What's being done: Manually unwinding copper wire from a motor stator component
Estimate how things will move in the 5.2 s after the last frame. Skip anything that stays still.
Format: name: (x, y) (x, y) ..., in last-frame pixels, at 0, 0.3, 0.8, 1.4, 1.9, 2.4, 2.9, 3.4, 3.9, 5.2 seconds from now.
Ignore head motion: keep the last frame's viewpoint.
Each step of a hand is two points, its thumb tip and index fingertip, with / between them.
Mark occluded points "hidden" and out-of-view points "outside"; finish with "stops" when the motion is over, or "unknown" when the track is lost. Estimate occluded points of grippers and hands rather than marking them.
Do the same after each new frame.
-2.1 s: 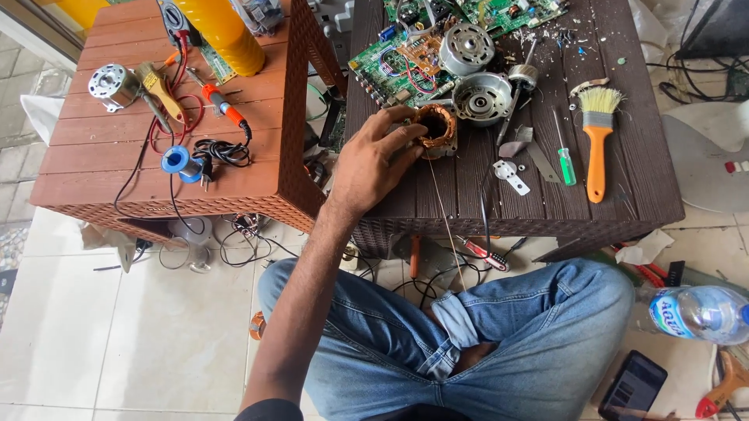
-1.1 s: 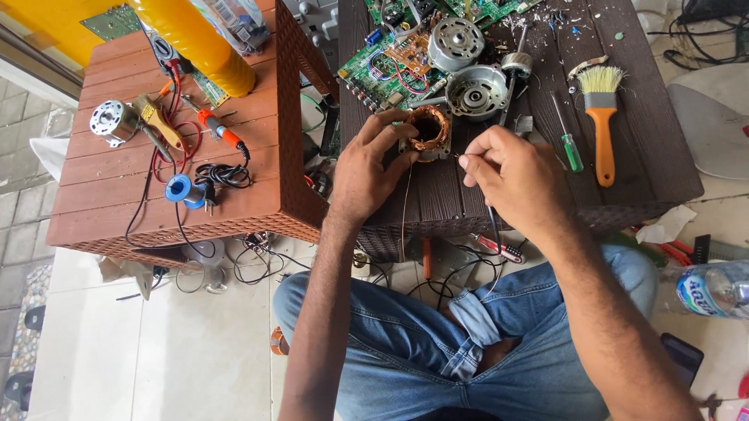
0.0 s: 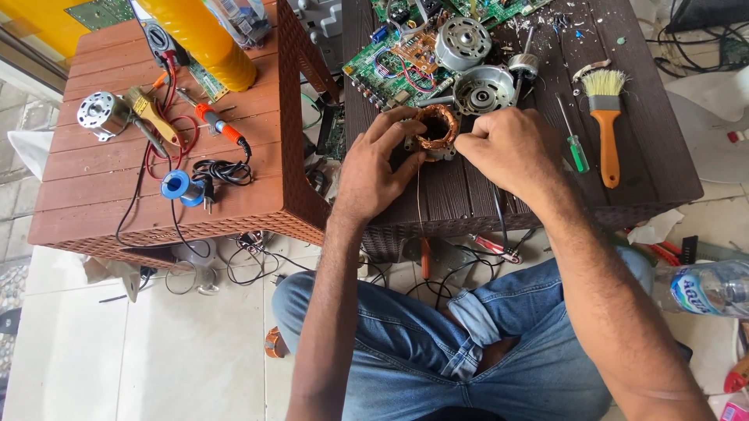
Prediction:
loose copper wire strand: (420, 216) (422, 219) (405, 224) (409, 223) (393, 223) (391, 226) (384, 237) (489, 228) (487, 156) (479, 248)
left hand: (426, 158)/(424, 132) (423, 157)/(422, 132) (421, 158)/(421, 133) (419, 159)/(420, 134) (420, 158)/(419, 133) (417, 157)/(421, 133) (434, 163)/(439, 143) (422, 152)/(425, 152) (427, 154)/(426, 153) (416, 152)/(432, 126)
right hand: (472, 145)/(476, 158) (469, 143)/(474, 157) (464, 152)/(467, 168) (470, 153)/(475, 170) (449, 153)/(450, 167) (454, 147)/(450, 165) (446, 144)/(441, 165) (461, 165)/(460, 181) (504, 171)/(501, 171) (465, 161)/(467, 167)

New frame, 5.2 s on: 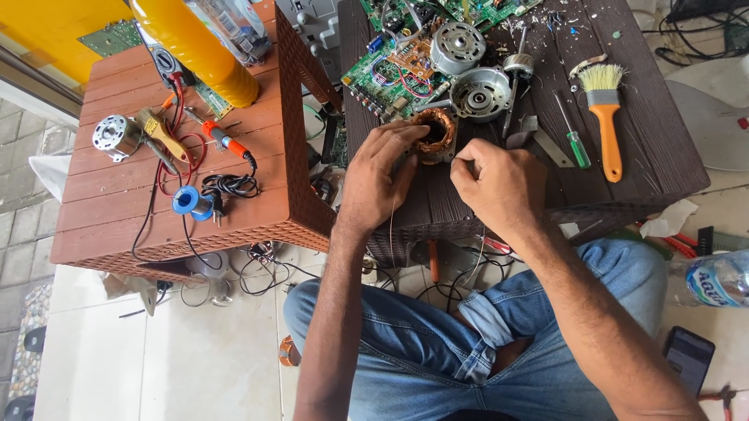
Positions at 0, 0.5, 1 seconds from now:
left hand: (414, 157)/(428, 130) (426, 127)/(432, 120) (429, 132)/(432, 125)

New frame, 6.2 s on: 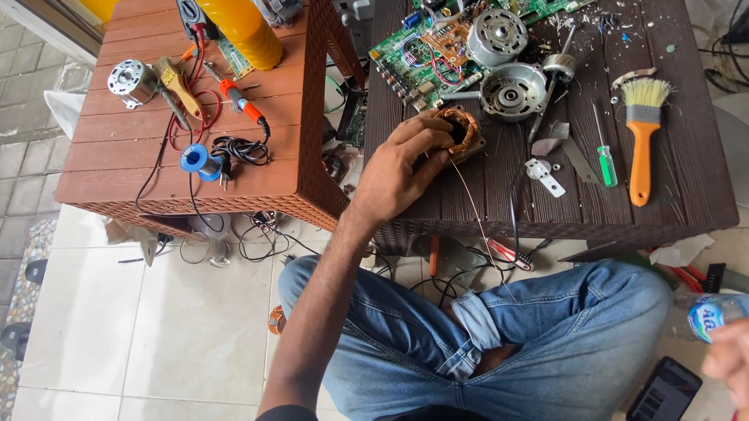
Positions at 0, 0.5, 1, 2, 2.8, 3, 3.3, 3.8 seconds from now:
copper-wound motor stator: (460, 132) (459, 131) (451, 130) (443, 133) (455, 132) (455, 133) (456, 131) (461, 128)
loose copper wire strand: (479, 220) (429, 227) (439, 227) (447, 216) (449, 204) (496, 140) (512, 125) (564, 220)
left hand: (446, 158)/(451, 145) (446, 151)/(451, 141) (439, 152)/(445, 141) (431, 156)/(446, 131) (437, 165)/(456, 128) (438, 164)/(453, 129) (434, 162)/(452, 126) (444, 158)/(459, 130)

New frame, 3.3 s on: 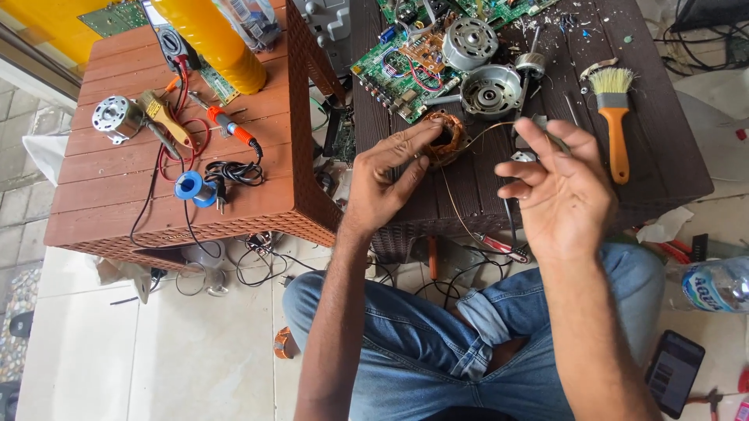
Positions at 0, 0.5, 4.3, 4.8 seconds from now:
loose copper wire strand: (494, 126) (551, 208) (461, 195) (461, 195)
left hand: (426, 168)/(439, 132) (435, 163)/(447, 135) (426, 166)/(424, 132) (419, 167)/(417, 137)
right hand: (560, 162)/(558, 124) (459, 150)/(471, 96) unknown

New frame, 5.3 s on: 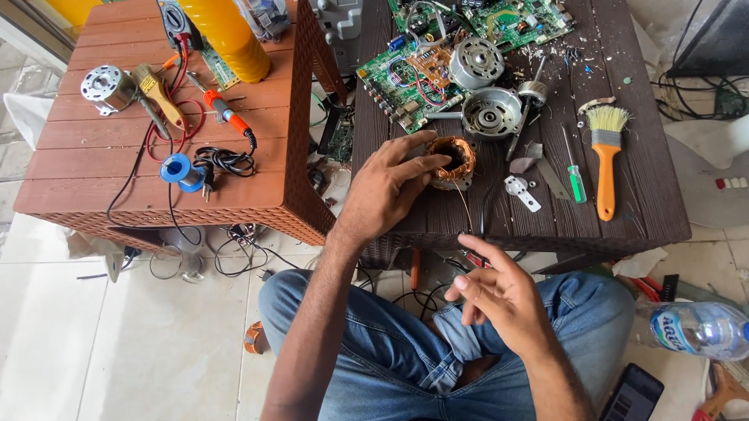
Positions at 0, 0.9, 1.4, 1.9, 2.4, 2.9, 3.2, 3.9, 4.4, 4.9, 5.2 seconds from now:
loose copper wire strand: (466, 210) (496, 194) (514, 184) (489, 260) (374, 279) (374, 282) (379, 277) (385, 272) (394, 272) (409, 269) (414, 269)
left hand: (430, 176)/(445, 159) (449, 187)/(449, 164) (454, 182)/(444, 175) (452, 178)/(445, 173) (457, 173)/(455, 170) (452, 173)/(450, 169) (449, 174)/(447, 169) (444, 176)/(444, 170) (443, 177)/(443, 171) (446, 184)/(453, 175) (447, 185)/(456, 175)

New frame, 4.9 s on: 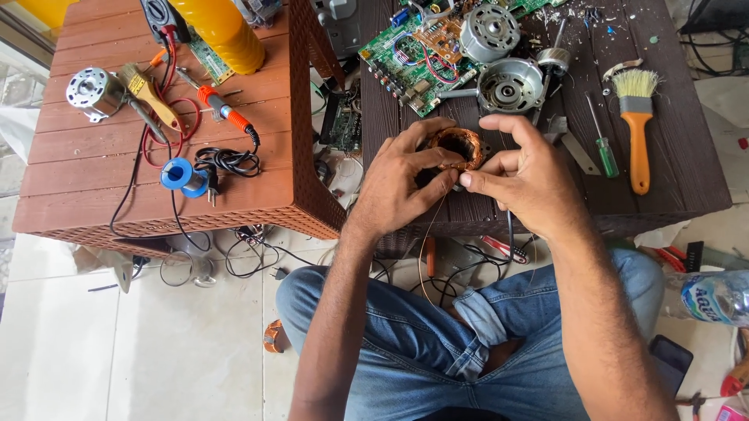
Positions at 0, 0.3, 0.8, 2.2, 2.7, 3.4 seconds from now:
loose copper wire strand: (420, 263) (426, 263) (438, 258) (482, 254) (464, 257) (542, 161)
right hand: (467, 182)/(485, 125) (480, 200)/(499, 136) (482, 189)/(498, 137) (480, 171)/(476, 116) (471, 161)/(466, 120) (708, 234)/(714, 199)

